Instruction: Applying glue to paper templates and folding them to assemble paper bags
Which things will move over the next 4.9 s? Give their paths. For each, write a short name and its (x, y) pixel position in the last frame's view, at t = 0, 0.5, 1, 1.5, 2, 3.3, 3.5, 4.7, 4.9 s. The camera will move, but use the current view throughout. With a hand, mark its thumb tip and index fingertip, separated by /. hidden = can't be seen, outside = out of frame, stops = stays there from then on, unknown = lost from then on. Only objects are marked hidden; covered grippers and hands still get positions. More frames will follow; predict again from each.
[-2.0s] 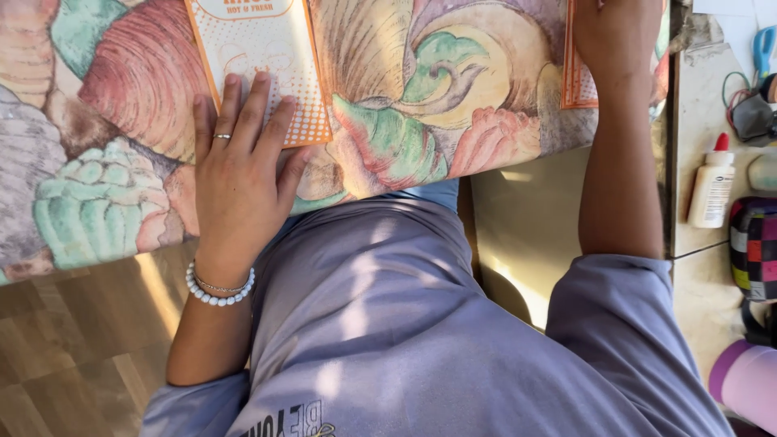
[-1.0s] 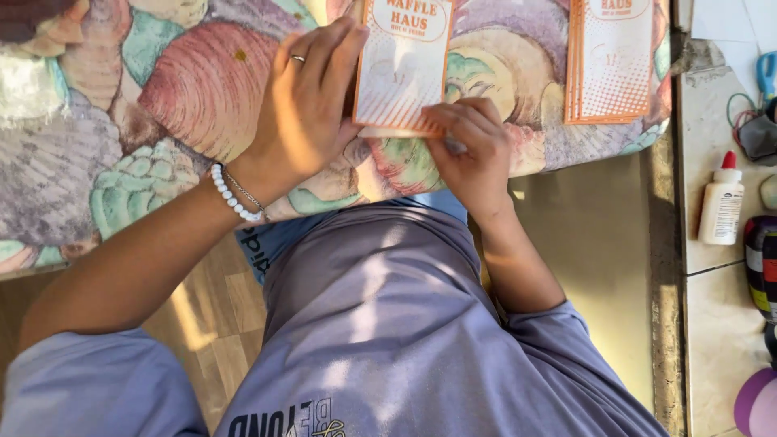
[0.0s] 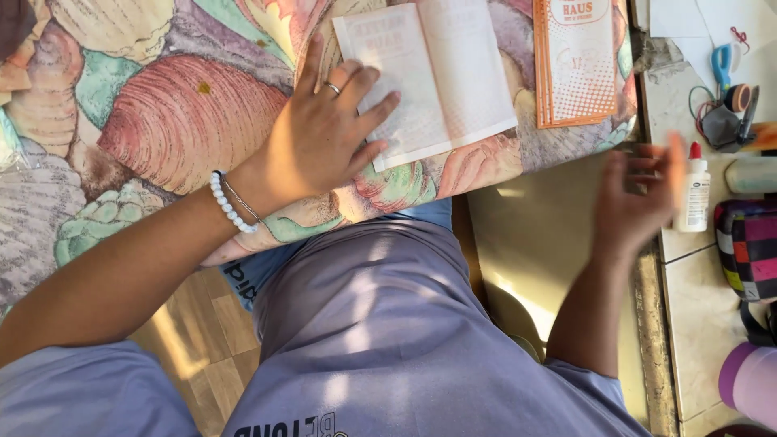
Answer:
white glue bottle with red cap: (693, 194) (679, 198) (763, 203) (538, 125) (432, 159) (468, 147) (489, 143) (471, 150) (459, 155)
orange and white Waffle Haus paper bag: (425, 79) (425, 88) (412, 99) stops
left hand: (387, 147)/(395, 97) (372, 128)/(391, 86) (371, 130)/(384, 84) (373, 140)/(391, 102) (378, 164)/(389, 102) stops
right hand: (620, 153)/(668, 136) (651, 214)/(703, 185) outside (523, 116)/(534, 113) (407, 156)/(431, 165) (451, 134)/(468, 147) (471, 133)/(490, 134) (456, 140)/(477, 141) (445, 143)/(467, 147)

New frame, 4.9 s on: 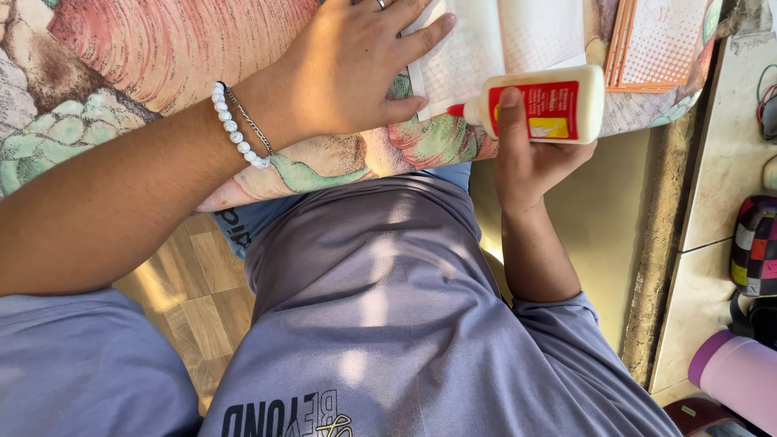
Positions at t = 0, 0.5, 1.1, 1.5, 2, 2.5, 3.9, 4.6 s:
white glue bottle with red cap: (537, 106) (567, 98) (672, 113) (643, 125) (613, 96) (626, 60) (591, 92) (597, 84)
orange and white Waffle Haus paper bag: (498, 32) (498, 32) (503, 29) (435, 9) (465, 16) outside outside outside
left hand: (423, 105)/(448, 18) (423, 105)/(445, 18) (428, 65)/outside (388, 119)/(411, 73) (368, 104)/(407, 60) (439, 96)/(445, 31) (422, 96)/(435, 73) (424, 98)/(437, 72)
right hand: (514, 89)/(538, 97) (546, 81)/(565, 85) (667, 100)/(659, 94) (633, 107)/(615, 107) (590, 74)/(608, 69) (606, 33)/(625, 36) (567, 67)/(590, 65) (572, 58)/(588, 69)

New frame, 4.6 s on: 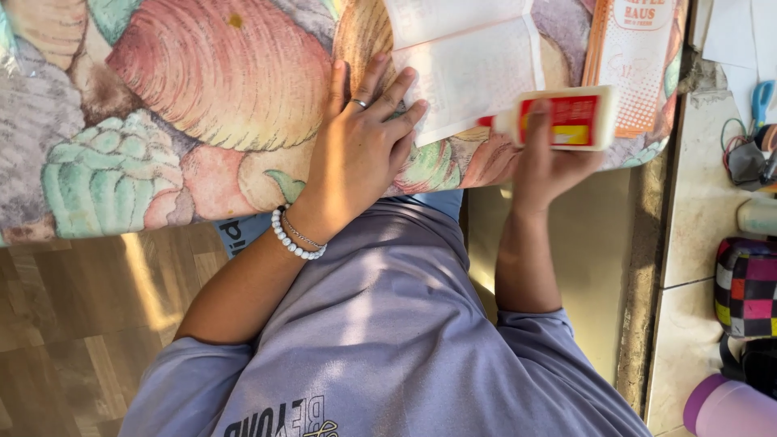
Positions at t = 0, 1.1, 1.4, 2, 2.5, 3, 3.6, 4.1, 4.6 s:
white glue bottle with red cap: (557, 119) (615, 103) (621, 102) (731, 138) (737, 206) (722, 203) stops
orange and white Waffle Haus paper bag: (464, 42) (464, 42) (464, 42) (464, 42) (448, 51) (463, 92) (459, 80) (495, 111) (449, 147)
left hand: (415, 127)/(427, 106) (412, 128)/(428, 105) (412, 128)/(427, 106) (407, 83)/(350, 7) (390, 18)/outside (380, 98)/(444, 28) (435, 65)/(451, 11) (467, 124)/(449, 110) (434, 141)/(424, 130)
right hand: (543, 99)/(558, 109) (600, 83)/(628, 89) (608, 84)/(610, 95) (754, 141)/(740, 113) (747, 200)/(763, 218) (776, 215)/outside outside (529, 91)/(683, 8) (489, 134)/(632, 60)

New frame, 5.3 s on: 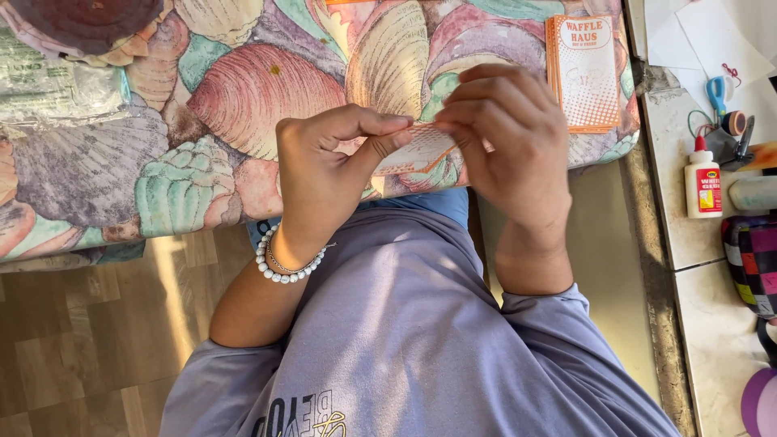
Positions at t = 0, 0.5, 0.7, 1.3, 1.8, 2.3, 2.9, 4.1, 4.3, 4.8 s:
orange and white Waffle Haus paper bag: (415, 146) (425, 140) (448, 141) (461, 134) (448, 124) (436, 120) (406, 120) (428, 131) (469, 158) (584, 90)
left hand: (409, 129)/(406, 123) (415, 142)/(403, 86) (431, 111)/(427, 111) (406, 104)/(403, 95) (389, 95)/(384, 88) (374, 88)/(377, 66) (396, 157)/(388, 113) (417, 171)/(395, 121) (448, 190)/(429, 154) (581, 85)/(566, 69)
right hand: (440, 112)/(446, 116) (448, 160)/(467, 87) (467, 154)/(507, 69) (517, 108)/(619, 48) (523, 92)/(598, 41) (489, 66)/(514, 39) (400, 122)/(393, 93) (498, 164)/(529, 130) (481, 199)/(523, 162) (611, 81)/(682, 50)

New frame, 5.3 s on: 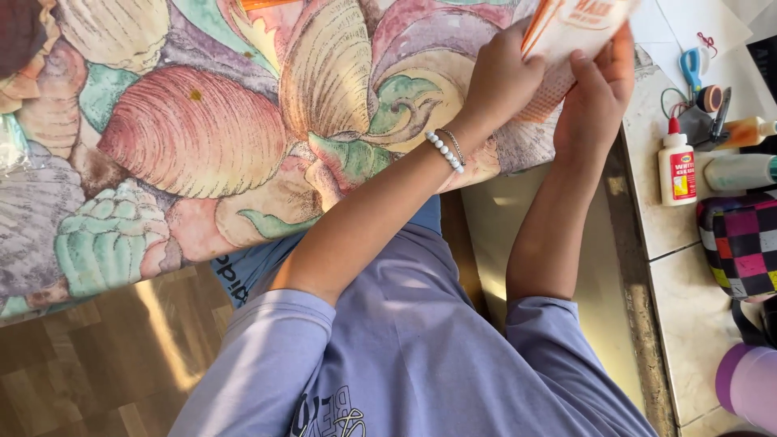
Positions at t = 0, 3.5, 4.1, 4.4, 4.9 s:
orange and white Waffle Haus paper bag: (571, 42) (340, 6) (328, 73) (322, 84) (354, 71)
orange and white Waffle Haus paper bag: hidden hidden (255, 67) (220, 106) (217, 110)
orange and white Waffle Haus paper bag: hidden hidden (275, 58) (266, 93) (289, 92)
left hand: (537, 61)/(550, 38) outside (287, 109)/(250, 68) (221, 123)/(178, 83) (250, 160)/(240, 110)
right hand: (575, 55)/(609, 10) (431, 2)/outside (343, 91)/(344, 66) (329, 90)/(326, 87) (365, 78)/(367, 72)

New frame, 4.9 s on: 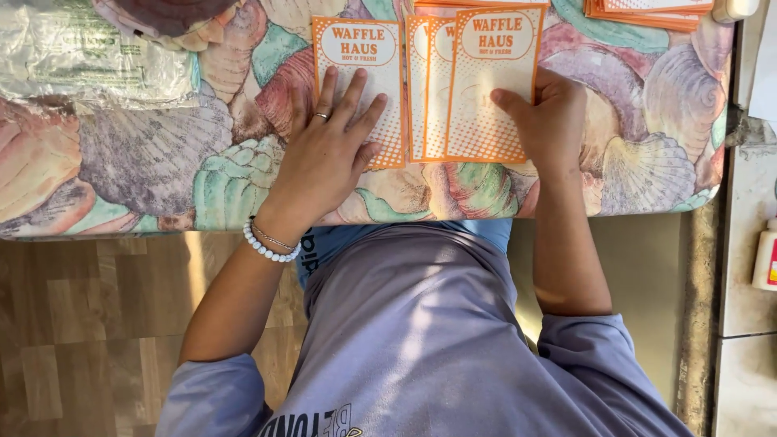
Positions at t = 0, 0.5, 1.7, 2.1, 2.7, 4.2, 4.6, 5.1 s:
orange and white Waffle Haus paper bag: (493, 85) (561, 85) (638, 97) stops
orange and white Waffle Haus paper bag: (439, 87) (502, 92) (535, 90) stops
orange and white Waffle Haus paper bag: (418, 89) (447, 85) stops
folded Waffle Haus paper template: hidden hidden outside (615, 31) (668, 149) (683, 146) (689, 134) (641, 142)
left hand: (381, 145)/(387, 97) (431, 148)/(442, 98) (468, 135)/(488, 98) (474, 121)/(485, 91) (604, 154)/(632, 117) (624, 141)/(665, 95) (582, 165)/(606, 138) (583, 182)/(603, 162)
right hand: (499, 93)/(503, 88) (558, 93)/(569, 96) outside/(470, 1) (696, 52)/(693, 42) (739, 193)/(746, 167) (632, 195)/(640, 197) (678, 190)/(686, 181) (644, 186)/(655, 173)

